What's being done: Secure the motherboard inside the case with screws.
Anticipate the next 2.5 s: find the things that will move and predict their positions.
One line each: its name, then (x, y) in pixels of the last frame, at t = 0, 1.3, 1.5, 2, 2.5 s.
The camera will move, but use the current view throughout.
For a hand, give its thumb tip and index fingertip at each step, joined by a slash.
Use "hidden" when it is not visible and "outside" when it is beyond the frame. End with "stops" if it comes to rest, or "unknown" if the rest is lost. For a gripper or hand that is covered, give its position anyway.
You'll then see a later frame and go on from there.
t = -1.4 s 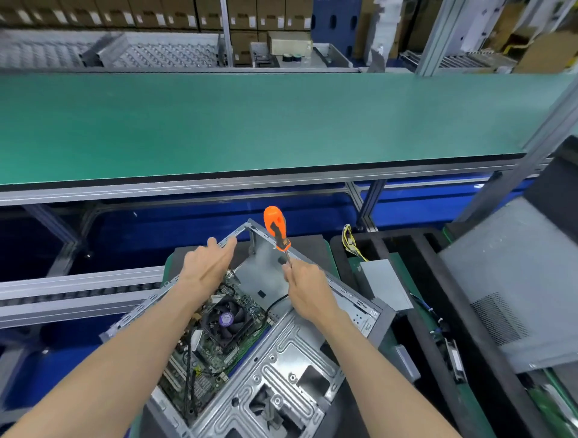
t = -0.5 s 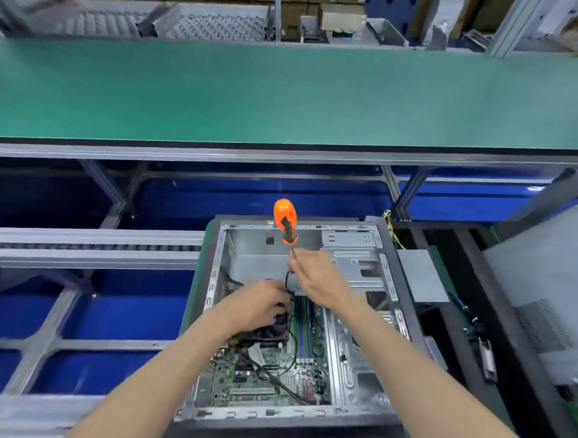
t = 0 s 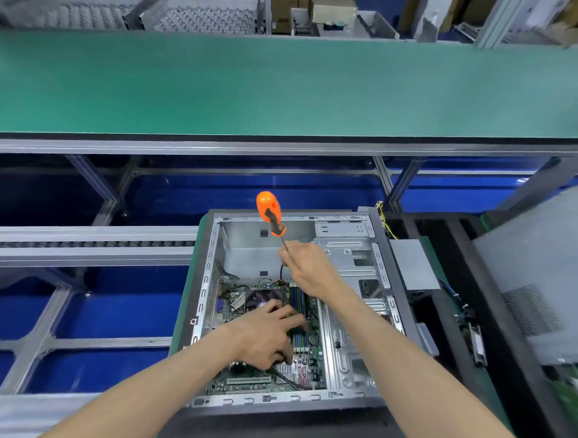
orange-handled screwdriver: (277, 228) (284, 223) (290, 218) (277, 217) (275, 233)
left hand: (283, 355)/(294, 357) (252, 241)/(266, 233) (242, 241)/(274, 222) (232, 241)/(262, 223) (252, 222)/(249, 220)
right hand: (282, 246)/(290, 262) (286, 243)/(292, 260) (287, 242)/(287, 252) (277, 242)/(278, 251) (273, 257)/(274, 270)

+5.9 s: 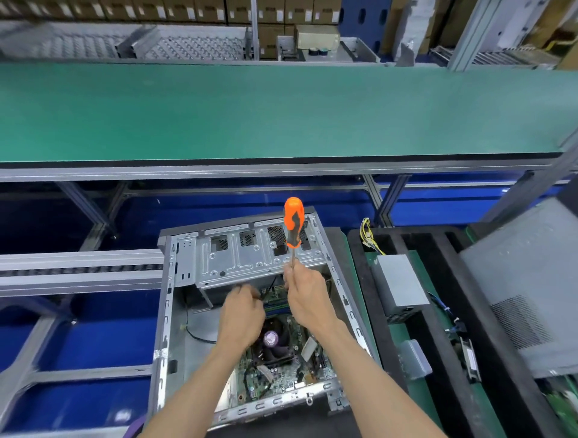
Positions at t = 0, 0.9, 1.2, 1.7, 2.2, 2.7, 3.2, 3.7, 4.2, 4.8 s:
orange-handled screwdriver: (294, 244) (287, 241) (288, 240) (282, 221) (314, 174) (474, 210) (452, 280) (440, 310) (434, 308) (420, 309)
left hand: (257, 300)/(259, 300) (246, 305)/(235, 291) (246, 304)/(237, 297) (284, 298)/(285, 302) (300, 281)/(305, 289) (386, 315)/(389, 310) (390, 375)/(384, 374) outside outside outside
right hand: (289, 265)/(287, 278) (284, 263)/(285, 281) (286, 262)/(286, 279) (276, 254)/(273, 273) (296, 250)/(298, 270) (422, 291)/(419, 311) (430, 348)/(430, 372) (428, 378)/(434, 403) (425, 378)/(430, 403) (412, 377)/(419, 406)

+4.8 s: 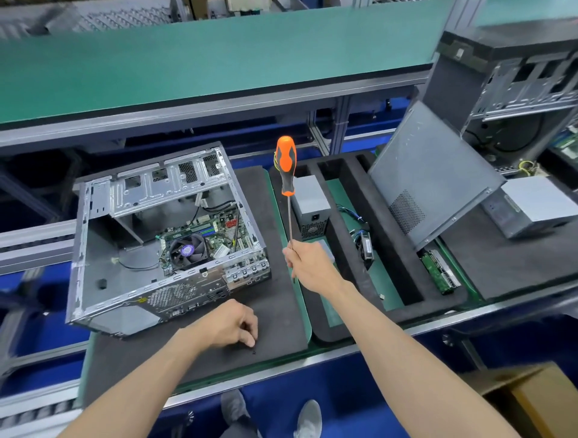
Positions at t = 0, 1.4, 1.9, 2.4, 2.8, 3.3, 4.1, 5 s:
orange-handled screwdriver: (288, 193) (250, 93) (188, 100) (196, 101) (189, 102) (191, 106) (180, 116) (187, 67)
small screw: (254, 351) hidden hidden (171, 210) (169, 205) (165, 208) (142, 208) (144, 166)
left hand: (252, 345)/(253, 338) (203, 202)/(202, 200) (174, 212)/(179, 214) (171, 212)/(176, 206) (167, 209)/(172, 204) (166, 211)/(170, 205) (154, 217)/(158, 214) (162, 223)/(162, 220)
right hand: (291, 248)/(293, 265) (255, 173)/(262, 195) (178, 168)/(181, 186) (164, 166)/(161, 182) (161, 166)/(157, 180) (157, 169)/(155, 183) (172, 128)/(164, 141) (178, 78)/(174, 98)

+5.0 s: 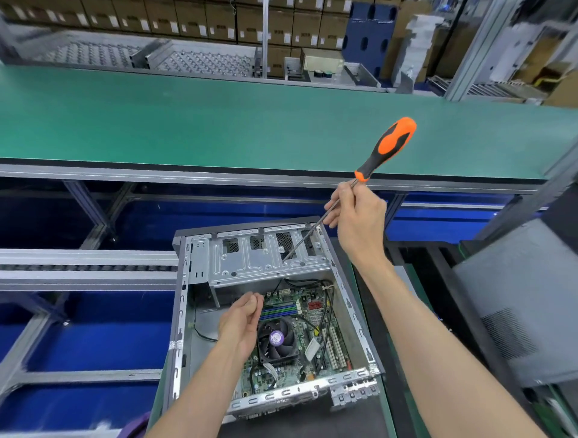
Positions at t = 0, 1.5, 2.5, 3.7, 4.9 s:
orange-handled screwdriver: (360, 177) (315, 216) (311, 228) (309, 231) (313, 234)
left hand: (257, 302)/(254, 295) (306, 250)/(304, 243) (309, 256)/(307, 256) (305, 259)/(306, 257) (305, 261)/(303, 260)
right hand: (346, 184)/(335, 201) (312, 221)/(310, 236) (309, 231)/(309, 246) (302, 235)/(311, 249) (312, 212)/(318, 209)

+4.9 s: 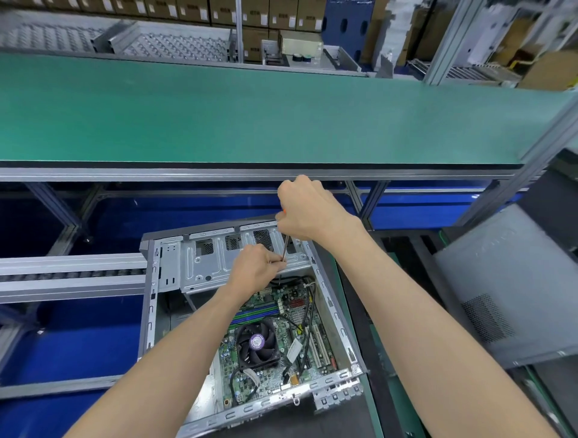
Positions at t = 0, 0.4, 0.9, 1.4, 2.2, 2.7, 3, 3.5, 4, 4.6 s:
left hand: (284, 260)/(283, 259) (268, 293)/(269, 293) (263, 289)/(265, 275) (261, 289)/(274, 284) stops
right hand: (287, 210)/(293, 208) (289, 213)/(295, 210) (286, 204)/(291, 202) (282, 206)/(288, 203) (280, 207)/(289, 203) (282, 220)/(280, 205) (283, 206)/(290, 202) (276, 218)/(277, 205) (283, 221)/(278, 207) (281, 208)/(285, 202)

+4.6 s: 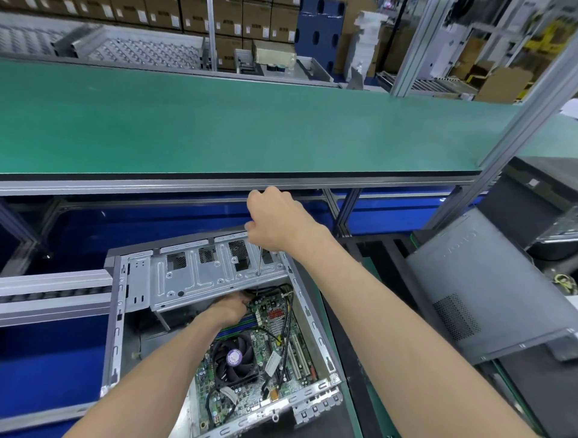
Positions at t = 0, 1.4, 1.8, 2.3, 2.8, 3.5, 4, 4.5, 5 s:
orange-handled screwdriver: (261, 249) (264, 248) (262, 249) (262, 248) (262, 243) (258, 235) (260, 236) (263, 245) (262, 242)
right hand: (254, 219)/(258, 213) (258, 214)/(264, 211) (260, 222)/(261, 214) (257, 218)/(260, 214) (257, 208)/(264, 210) (260, 230)/(252, 218) (263, 225)/(258, 217) (258, 217)/(263, 211) (259, 207)/(264, 208)

